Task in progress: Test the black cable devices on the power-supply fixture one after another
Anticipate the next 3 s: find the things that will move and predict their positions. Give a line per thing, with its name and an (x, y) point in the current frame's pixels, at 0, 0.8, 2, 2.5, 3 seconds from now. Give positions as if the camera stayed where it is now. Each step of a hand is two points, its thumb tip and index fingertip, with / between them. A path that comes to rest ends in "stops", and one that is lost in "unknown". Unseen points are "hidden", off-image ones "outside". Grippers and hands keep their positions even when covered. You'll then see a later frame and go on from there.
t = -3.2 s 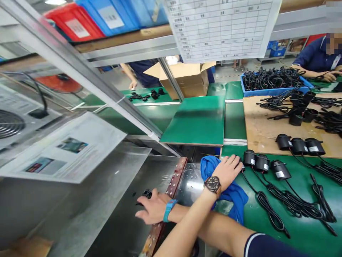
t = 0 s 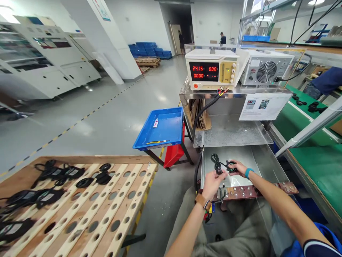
left hand: (229, 175)/(226, 174) (230, 176)/(227, 182) (229, 176)/(227, 182) (228, 177)/(225, 182) (226, 171)/(227, 169)

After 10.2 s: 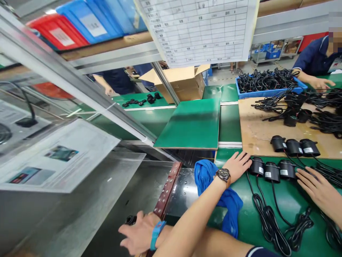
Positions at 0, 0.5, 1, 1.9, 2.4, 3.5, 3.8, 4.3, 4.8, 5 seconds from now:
black cylindrical pump with cable: (257, 167) (234, 177) outside outside (102, 253) (122, 240) (121, 240) (117, 242) stops
black plastic pump head cover: hidden (133, 218) outside outside hidden hidden hidden hidden hidden hidden
left hand: (245, 166)/(252, 161) (233, 176)/(236, 171) outside outside unknown

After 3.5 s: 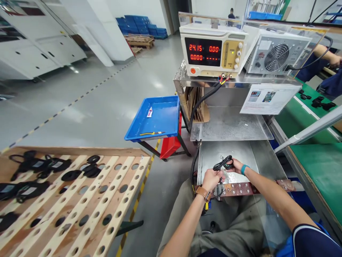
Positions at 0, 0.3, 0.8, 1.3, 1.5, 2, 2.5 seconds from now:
black cylindrical pump with cable: (229, 164) (228, 163) (228, 161) (227, 162) (227, 163) (229, 161) (237, 166)
left hand: (224, 172)/(224, 176) (224, 173)/(224, 179) (222, 173)/(224, 180) (223, 173)/(223, 181) (224, 173)/(223, 181) (221, 162)/(221, 161) (237, 178)/(240, 156)
right hand: (226, 163)/(225, 160) (227, 163)/(226, 159) (229, 162)/(227, 158) (228, 162)/(227, 158) (227, 162)/(226, 159) (227, 156)/(227, 158) (233, 164)/(231, 168)

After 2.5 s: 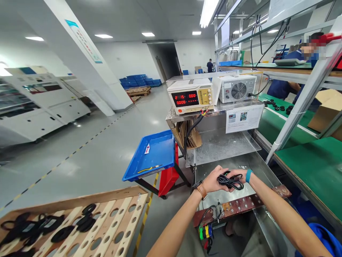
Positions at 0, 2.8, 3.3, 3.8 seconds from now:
black cylindrical pump with cable: (229, 180) (224, 183) (224, 184) (220, 175)
left hand: (230, 192)/(230, 170) (231, 190)/(230, 177) (229, 189)/(228, 176) (225, 179)/(223, 169)
right hand: (226, 180)/(225, 185) (227, 168)/(222, 180) (226, 170)/(222, 183) (230, 169)/(224, 179)

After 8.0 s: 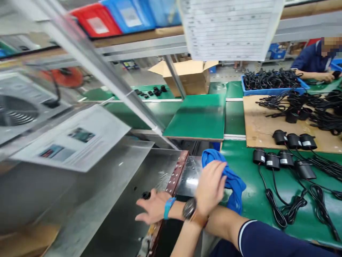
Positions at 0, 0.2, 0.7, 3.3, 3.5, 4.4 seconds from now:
black cylindrical pump with cable: (259, 156) (259, 156) (249, 156) hidden hidden (140, 215)
left hand: (224, 181)/(230, 165) (258, 160)/(266, 154) (253, 160)/(251, 160) unknown

